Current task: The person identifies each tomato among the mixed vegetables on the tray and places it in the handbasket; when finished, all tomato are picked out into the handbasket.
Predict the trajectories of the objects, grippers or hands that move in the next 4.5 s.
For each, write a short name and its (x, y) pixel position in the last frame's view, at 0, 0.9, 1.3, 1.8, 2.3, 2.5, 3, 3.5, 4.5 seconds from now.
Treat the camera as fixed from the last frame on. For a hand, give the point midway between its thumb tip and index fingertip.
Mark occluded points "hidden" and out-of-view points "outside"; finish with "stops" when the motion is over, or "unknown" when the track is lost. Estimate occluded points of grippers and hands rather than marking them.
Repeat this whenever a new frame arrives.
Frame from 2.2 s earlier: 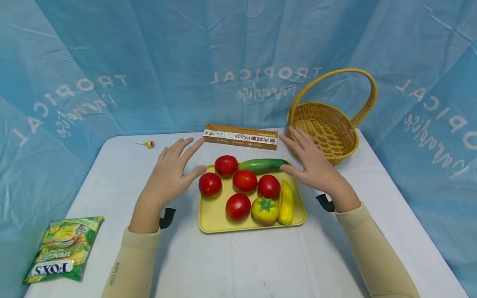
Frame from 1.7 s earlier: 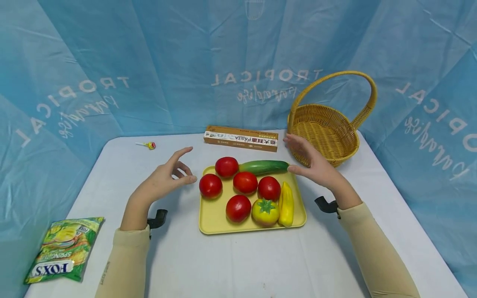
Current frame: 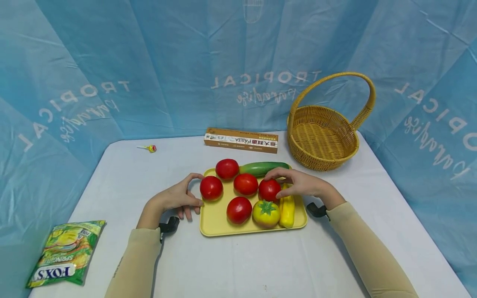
red tomato: (270, 190) (269, 190) (270, 188) (274, 179) (284, 161) (290, 155) (313, 142) (318, 142) (328, 150)
right hand: (265, 187) (264, 187) (265, 185) (269, 177) (281, 158) (288, 152) (310, 138) stops

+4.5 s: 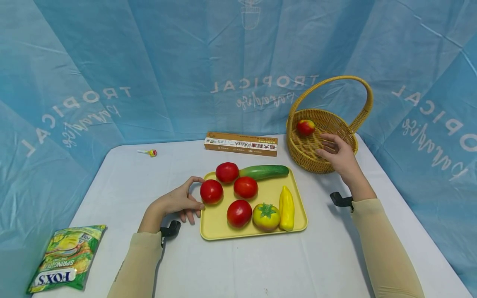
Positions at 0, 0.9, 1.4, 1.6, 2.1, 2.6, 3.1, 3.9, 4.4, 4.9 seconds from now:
yellow-topped tomato with green stem: (266, 217) (266, 217) (266, 217) (266, 217) (266, 217) (266, 217) (266, 217) (266, 217) (265, 214) (267, 198)
right hand: (312, 142) (302, 141) (277, 167) (269, 182) (262, 202) (259, 208) (258, 212) (258, 214) (257, 210) (261, 194)

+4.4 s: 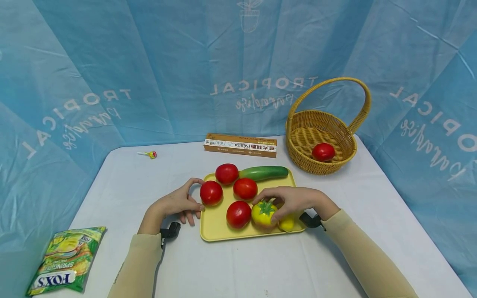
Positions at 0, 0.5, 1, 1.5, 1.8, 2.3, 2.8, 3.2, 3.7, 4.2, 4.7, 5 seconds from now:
yellow-topped tomato with green stem: (265, 214) (267, 199) (283, 174) (298, 150) (304, 143) (307, 142) (307, 144) (308, 152) stops
right hand: (257, 211) (260, 195) (278, 170) (294, 146) (300, 139) (300, 137) (300, 139) (301, 139) (301, 136) (282, 141) (255, 160) (245, 170)

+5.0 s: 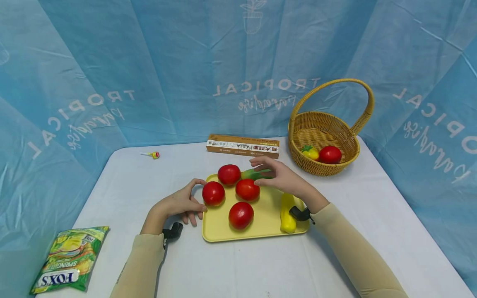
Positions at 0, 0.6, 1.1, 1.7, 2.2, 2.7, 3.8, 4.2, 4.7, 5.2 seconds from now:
red tomato with yellow top: (247, 190) (247, 190) (247, 190) (246, 191) (246, 192) (246, 192) (249, 192) (251, 185) (259, 179) (265, 176)
right hand: (248, 171) (245, 179) (243, 184) (244, 190) (243, 189) (241, 191) (244, 190) (247, 183) (255, 175) (261, 174)

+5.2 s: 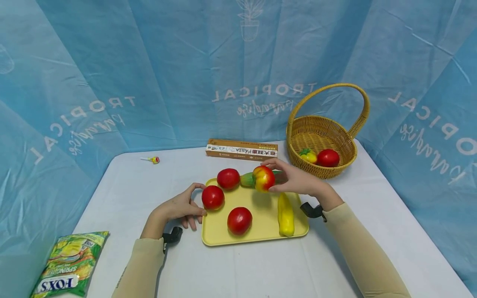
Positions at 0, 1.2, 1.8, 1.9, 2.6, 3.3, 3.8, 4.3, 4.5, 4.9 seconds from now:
red tomato with yellow top: (263, 178) (302, 148) (315, 145) (315, 146) (316, 146) (312, 147) stops
right hand: (260, 177) (300, 148) (310, 145) (311, 146) (312, 146) (312, 145) (310, 141) (295, 143) (285, 149) (252, 172)

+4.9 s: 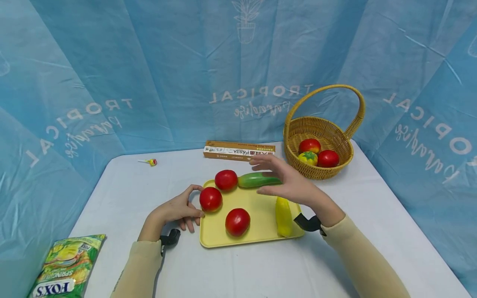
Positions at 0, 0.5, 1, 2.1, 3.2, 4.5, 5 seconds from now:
red tomato: (238, 222) (238, 222) (238, 222) (238, 222) (238, 223) (263, 181) (288, 159)
right hand: (250, 173) (228, 203) (228, 210) (229, 218) (230, 219) (259, 176) (286, 155)

